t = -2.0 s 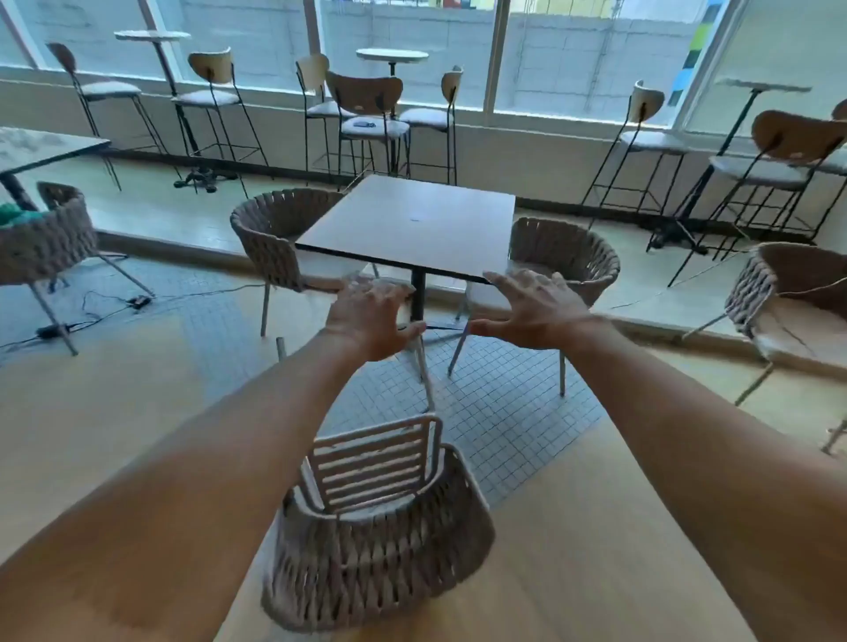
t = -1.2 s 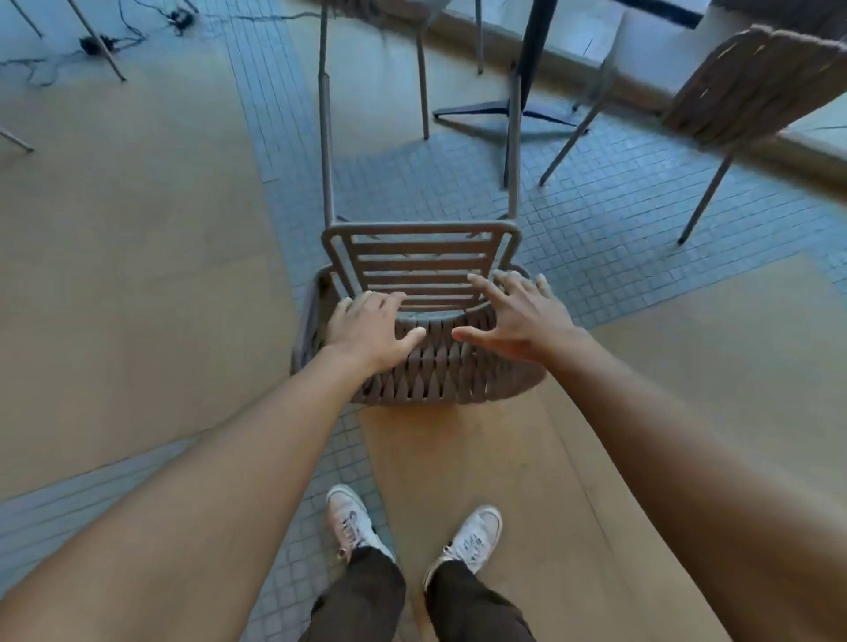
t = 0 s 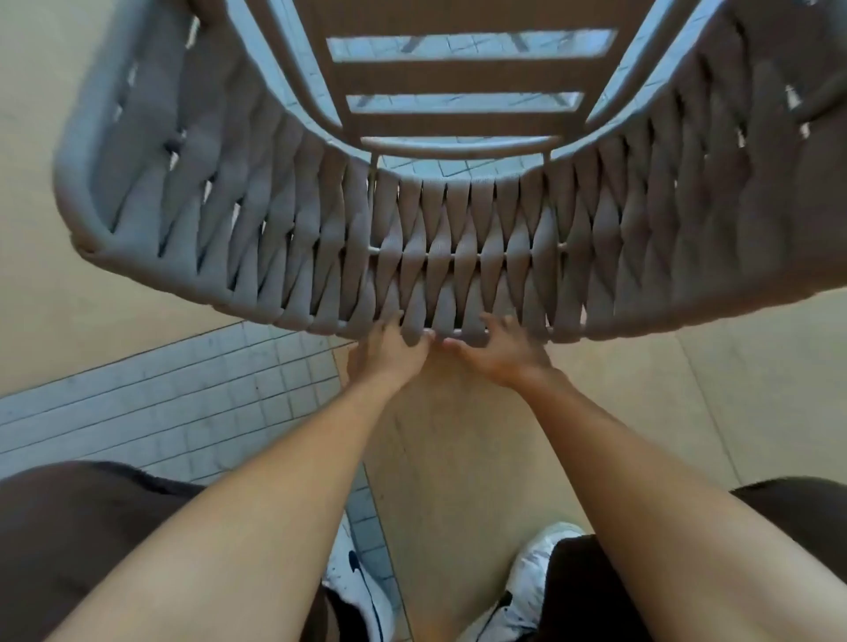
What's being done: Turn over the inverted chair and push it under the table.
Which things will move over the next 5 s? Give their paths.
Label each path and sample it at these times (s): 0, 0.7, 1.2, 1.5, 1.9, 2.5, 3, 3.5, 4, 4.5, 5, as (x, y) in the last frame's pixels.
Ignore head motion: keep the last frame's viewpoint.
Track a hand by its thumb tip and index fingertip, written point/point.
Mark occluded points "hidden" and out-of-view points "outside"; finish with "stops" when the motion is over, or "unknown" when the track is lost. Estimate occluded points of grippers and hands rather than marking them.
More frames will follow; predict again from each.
gray woven chair with slatted seat: (461, 126) (461, 164) (466, 132) (462, 93) (467, 23) outside hidden hidden hidden hidden hidden
left hand: (434, 327)/(406, 315) (410, 306)/(378, 329) (417, 303)/(387, 318) (409, 313)/(362, 332) (400, 355)/(302, 346) (246, 347)/(335, 187) outside unknown
right hand: (446, 337)/(482, 311) (477, 304)/(500, 332) (482, 306)/(521, 329) (487, 300)/(537, 322) (511, 325)/(581, 356) (609, 292)/(783, 353) unknown

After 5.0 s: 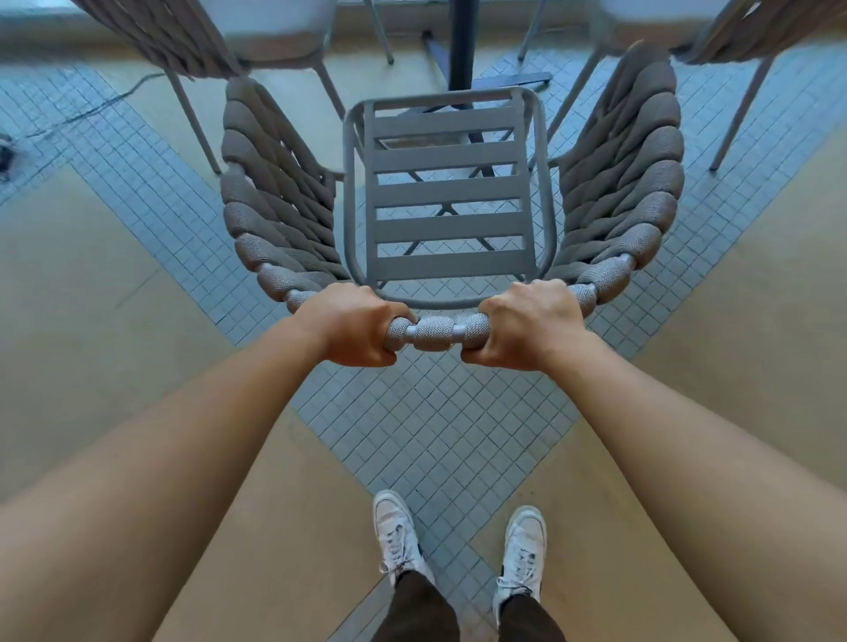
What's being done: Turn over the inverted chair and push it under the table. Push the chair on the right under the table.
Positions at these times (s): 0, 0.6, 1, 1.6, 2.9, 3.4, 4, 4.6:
gray woven chair with slatted seat: (447, 205) (445, 163) (451, 138) (455, 129) (461, 133) (457, 121) stops
left hand: (393, 351)/(415, 322) (380, 278)/(399, 256) (387, 240)/(406, 219) (403, 232)/(414, 157) (394, 194)/(366, 199) (432, 243)/(388, 245) (574, 327)/(553, 261) outside
right hand: (458, 348)/(496, 328) (438, 279)/(477, 263) (444, 239)/(481, 229) (438, 221)/(465, 202) (503, 199)/(518, 203) (492, 210)/(540, 237) (623, 357)/(694, 324) outside

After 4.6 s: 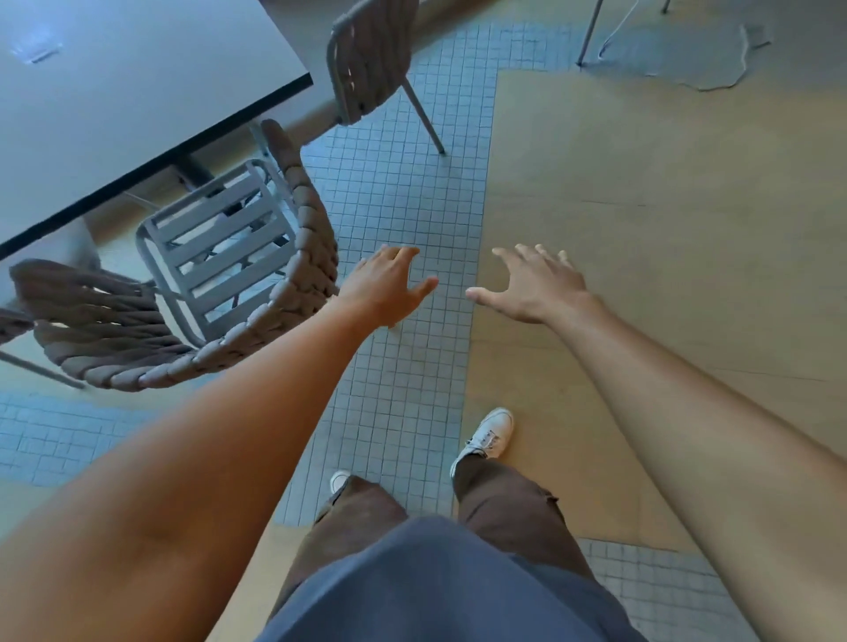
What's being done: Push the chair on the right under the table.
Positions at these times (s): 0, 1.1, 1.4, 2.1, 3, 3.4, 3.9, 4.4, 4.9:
gray woven chair with seat cushion: (347, 66) (347, 66) (347, 66) (347, 66) (347, 66) (347, 66) (347, 66) outside outside
left hand: (438, 277)/(416, 245) (476, 13)/outside outside outside outside outside outside outside outside
right hand: (467, 290)/(500, 247) (513, 14)/outside outside outside outside outside outside outside outside

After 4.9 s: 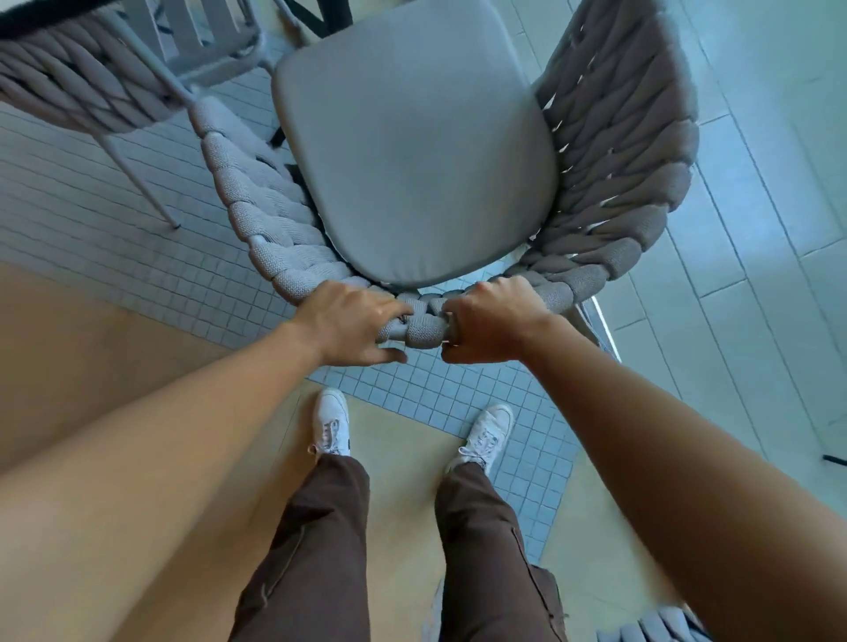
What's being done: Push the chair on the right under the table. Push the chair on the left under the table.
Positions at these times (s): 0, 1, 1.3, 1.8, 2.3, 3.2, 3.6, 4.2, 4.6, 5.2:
gray woven chair with seat cushion: (430, 159) (420, 134) (408, 133) (408, 143) (414, 150) (403, 138) (402, 147) (428, 150) stops
left hand: (407, 356)/(408, 306) (434, 320)/(412, 284) (409, 324)/(398, 287) (426, 327)/(400, 273) (394, 297)/(384, 290) (396, 278)/(386, 276) (389, 265)/(384, 286) (251, 390)/(206, 338) outside outside
right hand: (444, 341)/(462, 317) (466, 309)/(503, 266) (448, 313)/(490, 277) (444, 321)/(469, 280) (502, 275)/(509, 277) (502, 248)/(506, 244) (498, 248)/(500, 264) (316, 419)/(366, 338) (49, 466)/(118, 353) outside

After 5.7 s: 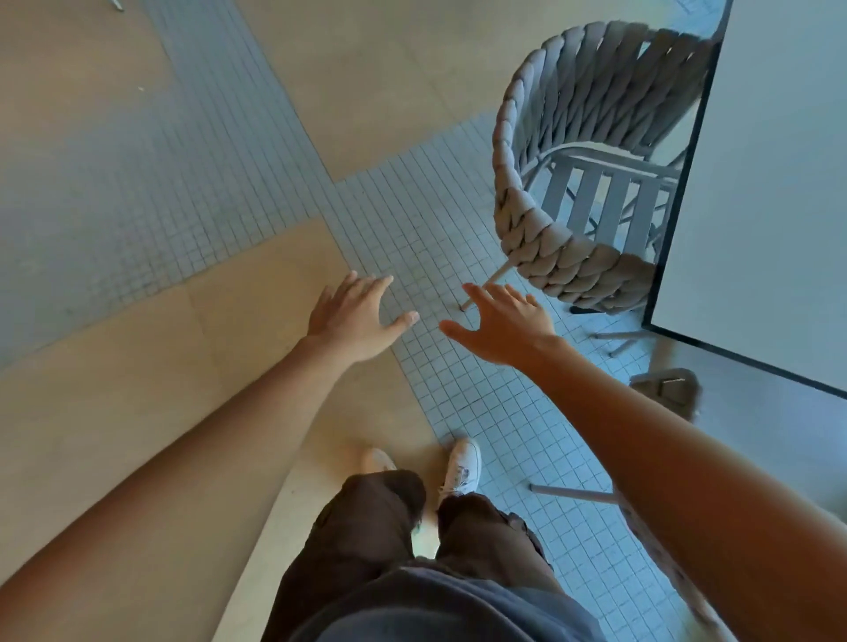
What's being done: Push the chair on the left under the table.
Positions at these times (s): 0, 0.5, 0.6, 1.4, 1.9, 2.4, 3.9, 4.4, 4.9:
left hand: (415, 312)/(386, 271) (359, 173)/(347, 145) (347, 146)/(339, 119) outside outside outside outside outside outside
right hand: (442, 323)/(468, 281) (391, 178)/(430, 159) (384, 151)/(426, 138) outside/(508, 4) outside outside outside outside outside

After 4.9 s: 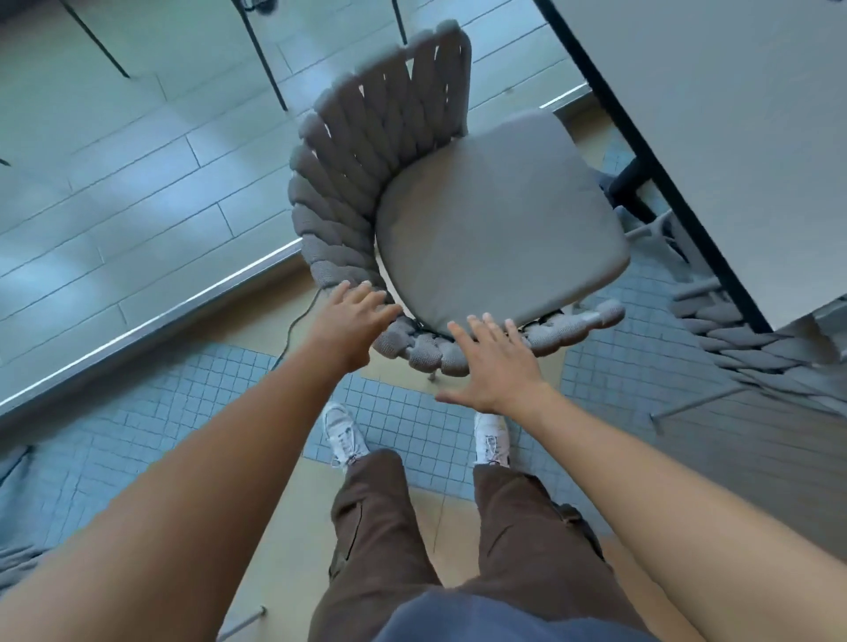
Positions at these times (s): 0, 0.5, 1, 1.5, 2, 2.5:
gray woven chair with seat cushion: (476, 225) (466, 229) (486, 232) (497, 220) (497, 222) (503, 208)
left hand: (364, 351)/(397, 301) (341, 306)/(352, 307) (384, 319)/(390, 319) (391, 303)/(400, 299) (343, 255)/(363, 240) (362, 238)/(368, 231)
right hand: (433, 391)/(453, 318) (351, 328)/(382, 307) (385, 345)/(407, 324) (401, 325)/(420, 304) (354, 305)/(392, 298) (372, 280)/(402, 278)

